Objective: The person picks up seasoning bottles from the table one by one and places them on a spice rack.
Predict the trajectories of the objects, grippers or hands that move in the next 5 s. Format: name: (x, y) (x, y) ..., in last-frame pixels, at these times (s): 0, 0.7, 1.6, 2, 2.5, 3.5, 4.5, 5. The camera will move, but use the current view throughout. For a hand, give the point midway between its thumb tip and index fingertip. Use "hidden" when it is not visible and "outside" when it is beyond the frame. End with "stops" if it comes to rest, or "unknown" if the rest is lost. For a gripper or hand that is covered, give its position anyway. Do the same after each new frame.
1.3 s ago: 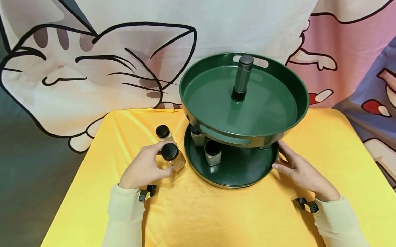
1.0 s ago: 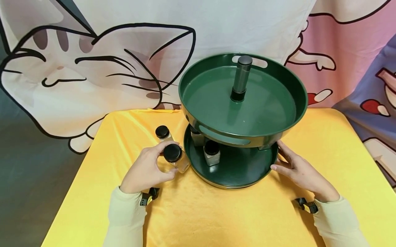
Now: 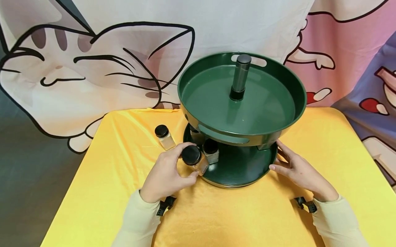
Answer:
black-lidded jar of brown spice: (195, 160) (212, 166) (220, 170) (220, 171) (220, 168) (205, 160) stops
left hand: (196, 160) (215, 165) (223, 168) (223, 169) (223, 166) (198, 154) (163, 131) (167, 133)

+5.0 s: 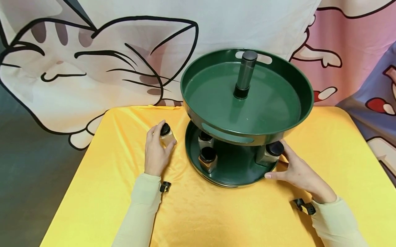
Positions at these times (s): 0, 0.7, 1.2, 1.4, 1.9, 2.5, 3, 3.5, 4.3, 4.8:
black-lidded jar of pale seasoning: (166, 134) (163, 137) (163, 137) (161, 136) (160, 136) (166, 138) (180, 145) (197, 151) (233, 164) (238, 160)
left hand: (169, 131) (166, 132) (163, 130) (162, 129) (162, 127) (168, 130) (182, 136) (201, 148) (241, 164) (246, 159)

